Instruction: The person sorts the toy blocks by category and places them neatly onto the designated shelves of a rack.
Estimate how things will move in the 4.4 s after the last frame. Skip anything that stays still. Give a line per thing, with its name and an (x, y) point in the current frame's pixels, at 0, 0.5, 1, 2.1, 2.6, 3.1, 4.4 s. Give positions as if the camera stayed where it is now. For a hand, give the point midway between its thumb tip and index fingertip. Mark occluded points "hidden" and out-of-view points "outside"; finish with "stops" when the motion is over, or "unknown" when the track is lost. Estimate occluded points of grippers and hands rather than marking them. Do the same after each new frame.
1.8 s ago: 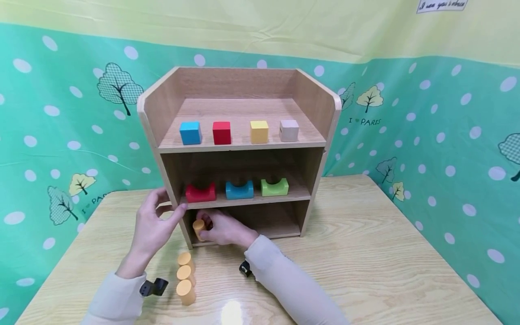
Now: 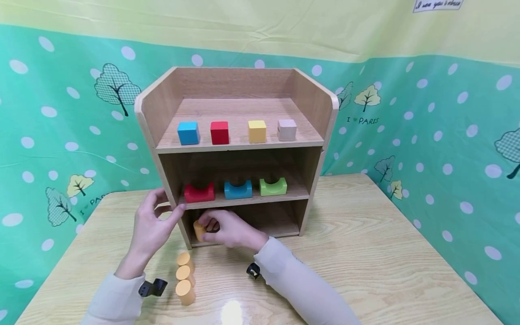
orange wooden cylinder block: (184, 260) (184, 260) (184, 260) (185, 260) (190, 259) (192, 260) (211, 242)
right hand: (195, 235) (182, 250) (179, 256) (181, 263) (185, 262) (186, 261) (206, 241)

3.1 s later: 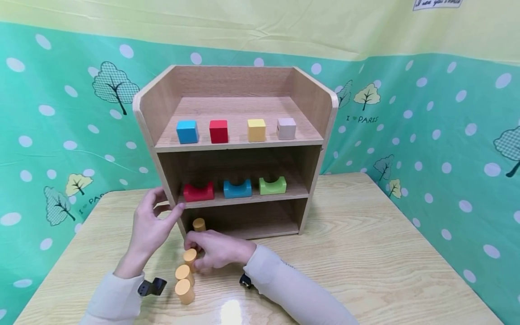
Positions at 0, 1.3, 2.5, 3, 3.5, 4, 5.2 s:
orange wooden cylinder block: (191, 259) (211, 241) (217, 228) stops
right hand: (186, 261) (205, 240) (212, 228) (212, 228) (212, 227) (214, 227) (216, 248)

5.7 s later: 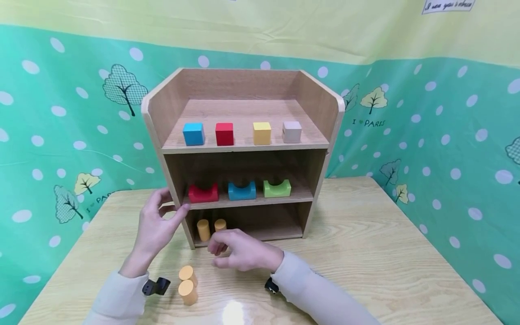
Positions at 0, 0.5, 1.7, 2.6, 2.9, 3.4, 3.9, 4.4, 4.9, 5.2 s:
orange wooden cylinder block: (188, 274) (188, 274) (187, 274) (192, 273) (193, 274) (195, 271) (201, 269) (211, 264) (225, 252) (232, 244)
right hand: (206, 260) (193, 269) (182, 278) (187, 275) (188, 274) (191, 273) (196, 270) (206, 265) (220, 252) (227, 244)

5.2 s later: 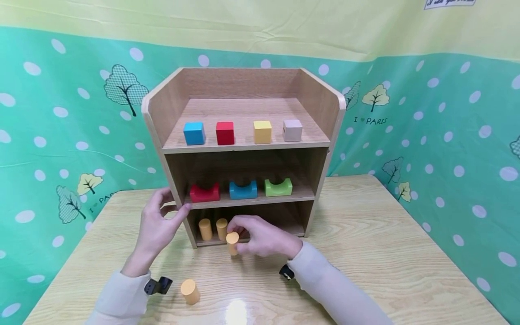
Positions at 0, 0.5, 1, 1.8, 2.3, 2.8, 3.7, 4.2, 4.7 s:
orange wooden cylinder block: (233, 243) (239, 234) (239, 229) stops
right hand: (228, 243) (235, 233) (235, 229) (235, 227) (236, 225) (239, 226) (240, 240) (232, 251) (222, 259)

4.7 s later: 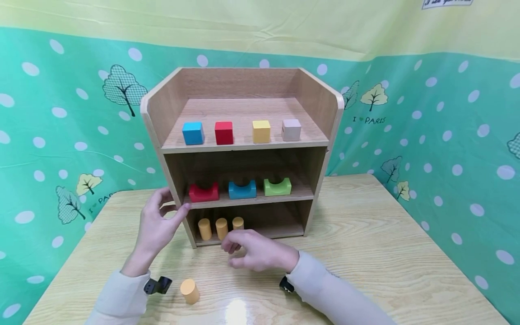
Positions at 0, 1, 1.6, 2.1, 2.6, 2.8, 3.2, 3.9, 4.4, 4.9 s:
orange wooden cylinder block: (190, 291) (190, 291) (190, 291) (189, 291) (190, 290) (197, 287) (202, 283) (203, 284) (209, 278) (219, 272)
right hand: (221, 259) (202, 275) (190, 289) (184, 294) (185, 293) (192, 288) (197, 285) (197, 286) (204, 280) (214, 274)

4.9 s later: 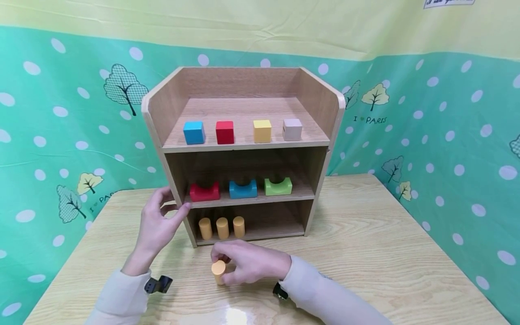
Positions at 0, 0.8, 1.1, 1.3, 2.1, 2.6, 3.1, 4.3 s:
orange wooden cylinder block: (219, 272) (236, 259) (243, 251) (245, 248) (254, 237) (255, 230) (256, 228) (257, 226)
right hand: (215, 274) (231, 260) (238, 252) (241, 248) (249, 237) (252, 230) (252, 227) (254, 225)

